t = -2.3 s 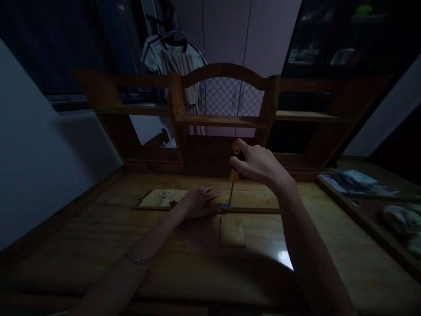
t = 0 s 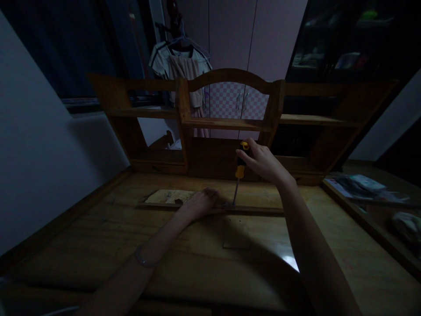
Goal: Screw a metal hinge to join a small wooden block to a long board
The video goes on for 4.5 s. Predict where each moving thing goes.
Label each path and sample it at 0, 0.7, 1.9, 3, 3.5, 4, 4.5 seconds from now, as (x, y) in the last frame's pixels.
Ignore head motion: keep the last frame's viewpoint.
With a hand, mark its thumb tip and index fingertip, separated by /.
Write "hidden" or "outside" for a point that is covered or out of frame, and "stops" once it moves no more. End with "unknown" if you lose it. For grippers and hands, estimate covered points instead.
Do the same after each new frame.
yellow and black screwdriver: (240, 171) (235, 176) (235, 176) (236, 178) (232, 175) (230, 177) (229, 178)
right hand: (239, 152)/(242, 149) (236, 155)/(231, 150) (234, 158)/(232, 146) (234, 161)/(228, 152) (235, 158)/(228, 146) (231, 160)/(226, 150) (229, 162)/(223, 152)

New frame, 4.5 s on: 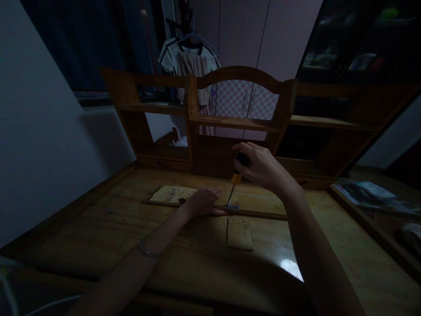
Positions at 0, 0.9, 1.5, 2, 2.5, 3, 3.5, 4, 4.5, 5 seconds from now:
yellow and black screwdriver: (236, 177) (232, 179) (231, 178) (231, 179) (231, 179) (230, 180) (233, 177) (245, 179) stops
right hand: (236, 161)/(232, 150) (230, 164)/(227, 150) (229, 163)/(228, 151) (230, 166)/(228, 154) (231, 168)/(227, 152) (230, 168)/(227, 153) (233, 164)/(232, 149) (244, 163)/(248, 158) stops

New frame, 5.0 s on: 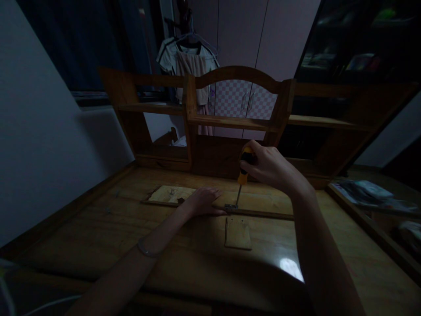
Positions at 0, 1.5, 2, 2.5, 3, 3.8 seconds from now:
right hand: (242, 161)/(247, 156) (240, 164)/(239, 157) (238, 166)/(236, 155) (238, 165)/(239, 159) (237, 167)/(234, 148) (237, 165)/(236, 157)

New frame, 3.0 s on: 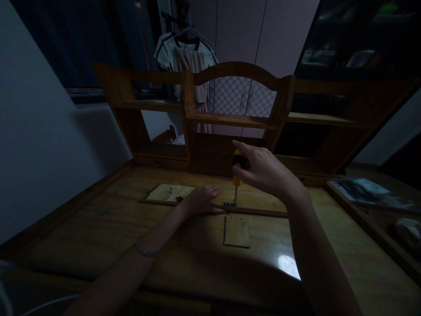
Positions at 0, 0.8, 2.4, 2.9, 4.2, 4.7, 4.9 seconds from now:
yellow and black screwdriver: (237, 179) (236, 178) (205, 193) hidden (265, 185) (244, 220) (243, 220)
right hand: (235, 165)/(232, 146) (236, 163)/(235, 155) (235, 218)/(222, 196) unknown

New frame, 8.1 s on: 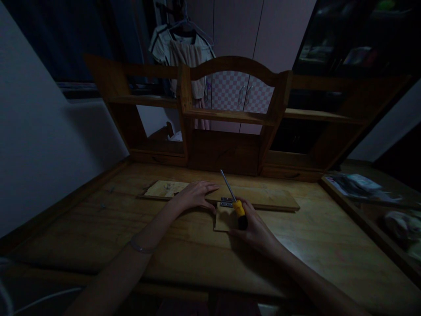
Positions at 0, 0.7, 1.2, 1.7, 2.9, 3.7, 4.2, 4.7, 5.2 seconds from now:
left hand: (215, 213)/(220, 186) (216, 214)/(220, 186) (155, 179)/(155, 169) (113, 188)/(106, 190) (221, 201)/(223, 200) (223, 198)/(222, 193) (224, 202)/(223, 194) (221, 200)/(221, 192) (218, 200)/(216, 193)
right hand: (232, 230)/(234, 200) (232, 220)/(236, 201) stops

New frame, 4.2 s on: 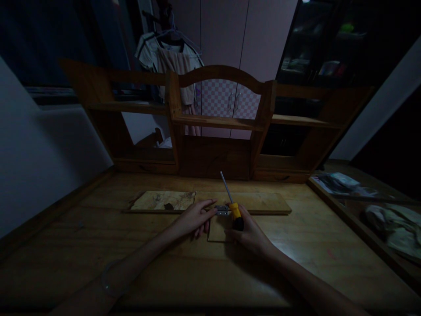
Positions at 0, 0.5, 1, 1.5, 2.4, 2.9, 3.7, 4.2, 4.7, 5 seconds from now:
yellow and black screwdriver: (235, 210) (235, 210) (234, 210) (235, 211) (241, 166) (239, 177) (227, 190) (224, 192) (222, 193) (220, 194)
left hand: (217, 210)/(217, 201) (215, 208)/(215, 199) (212, 209)/(209, 201) (217, 213)/(214, 205) (217, 226)/(215, 201) stops
right hand: (229, 229)/(230, 205) (229, 230)/(230, 205) (230, 230)/(228, 205) (229, 230)/(228, 204) (249, 176)/(247, 163) (251, 181)/(253, 161) (231, 188)/(231, 174) (228, 191)/(228, 178) (229, 190)/(228, 179) (225, 191)/(223, 180)

